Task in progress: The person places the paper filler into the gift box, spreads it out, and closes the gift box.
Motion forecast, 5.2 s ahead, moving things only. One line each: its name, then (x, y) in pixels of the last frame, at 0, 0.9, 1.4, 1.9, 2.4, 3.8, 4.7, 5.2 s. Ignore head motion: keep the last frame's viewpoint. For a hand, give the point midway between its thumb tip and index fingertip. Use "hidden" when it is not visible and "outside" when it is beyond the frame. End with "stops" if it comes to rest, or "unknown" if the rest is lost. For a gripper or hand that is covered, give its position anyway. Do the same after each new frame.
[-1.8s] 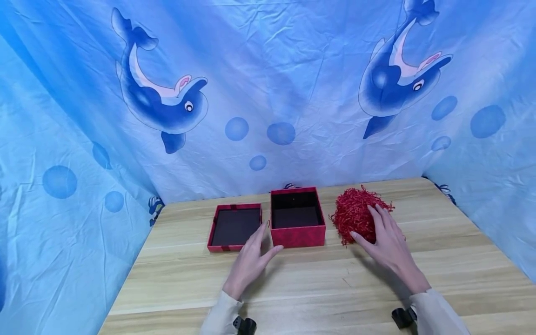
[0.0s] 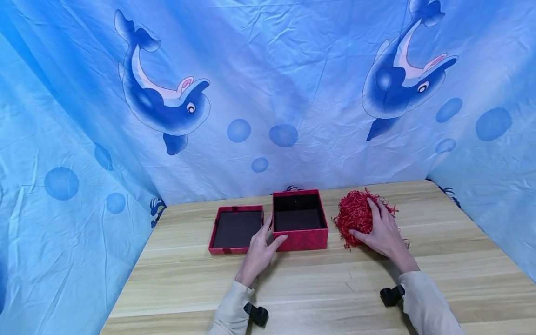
red shredded paper filler: (361, 217) (361, 216) (362, 216) (362, 213) (360, 209) (326, 200) (306, 202) (298, 201)
right hand: (359, 215) (364, 217) (368, 218) (371, 216) (369, 212) (334, 204) (312, 206) (302, 204)

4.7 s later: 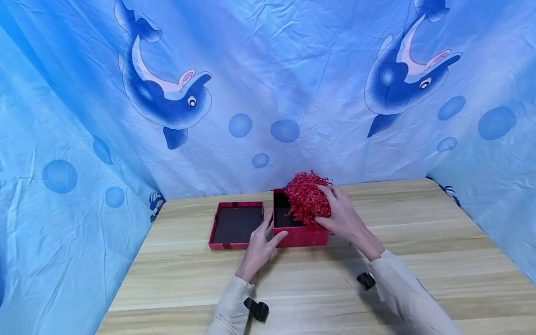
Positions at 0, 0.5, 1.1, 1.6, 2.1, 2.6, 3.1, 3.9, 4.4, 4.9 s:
red shredded paper filler: (308, 197) (300, 197) (295, 199) (295, 201) (295, 203) (293, 207) (297, 208) stops
right hand: (313, 202) (304, 200) (296, 201) (290, 204) (286, 206) (286, 206) (306, 208) (321, 216) (319, 214) (302, 210)

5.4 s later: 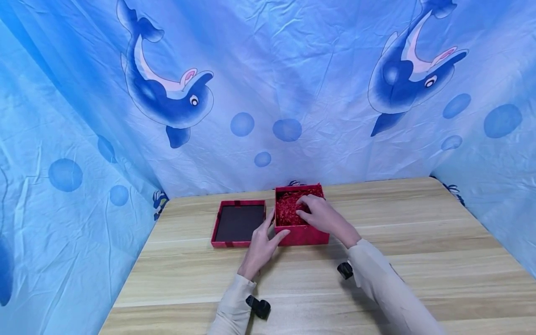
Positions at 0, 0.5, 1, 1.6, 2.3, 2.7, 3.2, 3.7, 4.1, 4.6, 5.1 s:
right hand: (292, 211) (291, 216) (297, 209) (297, 233) (295, 227) (322, 210) (329, 225) (323, 218) (299, 226) (297, 226) (294, 203)

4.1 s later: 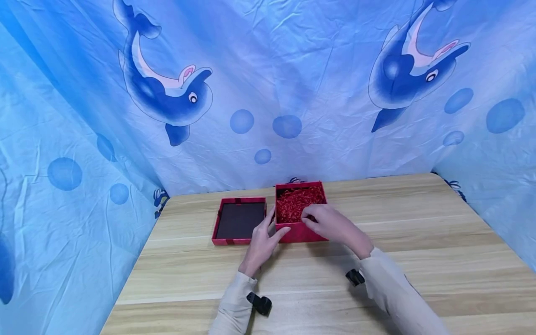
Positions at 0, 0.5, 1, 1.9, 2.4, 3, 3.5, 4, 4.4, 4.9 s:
left hand: (277, 218) (277, 217) (277, 216) (277, 217) (276, 217) (276, 217) (271, 219) (255, 228) (235, 233) (223, 236)
right hand: (299, 223) (297, 224) (294, 200) (281, 207) (282, 217) (286, 201) (304, 209) (297, 230) (284, 239) (270, 244)

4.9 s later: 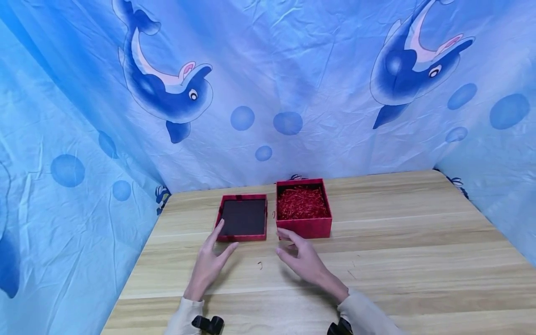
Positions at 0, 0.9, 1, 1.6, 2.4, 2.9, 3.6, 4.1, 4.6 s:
left hand: (224, 233) (214, 233) (214, 232) (215, 231) (217, 229) (216, 229) (215, 225) stops
right hand: (271, 241) (259, 237) (257, 236) (257, 232) (254, 227) (253, 226) (253, 222) stops

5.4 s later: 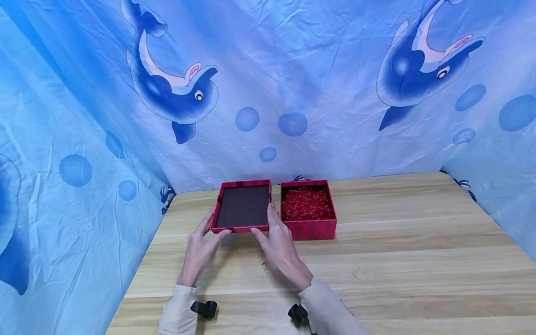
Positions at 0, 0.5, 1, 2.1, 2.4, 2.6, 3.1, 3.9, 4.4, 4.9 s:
red gift box lid with black lining: (243, 206) (252, 202) (262, 201) (286, 198) (289, 197) (292, 197) (299, 196) (305, 196) (304, 191) (302, 179)
left hand: (215, 221) (225, 217) (235, 215) (260, 210) (264, 210) (267, 209) (274, 208) (280, 207) (277, 201) (276, 193)
right hand: (256, 217) (266, 212) (278, 212) (303, 208) (307, 208) (309, 207) (317, 206) (322, 204) (324, 198) (324, 182)

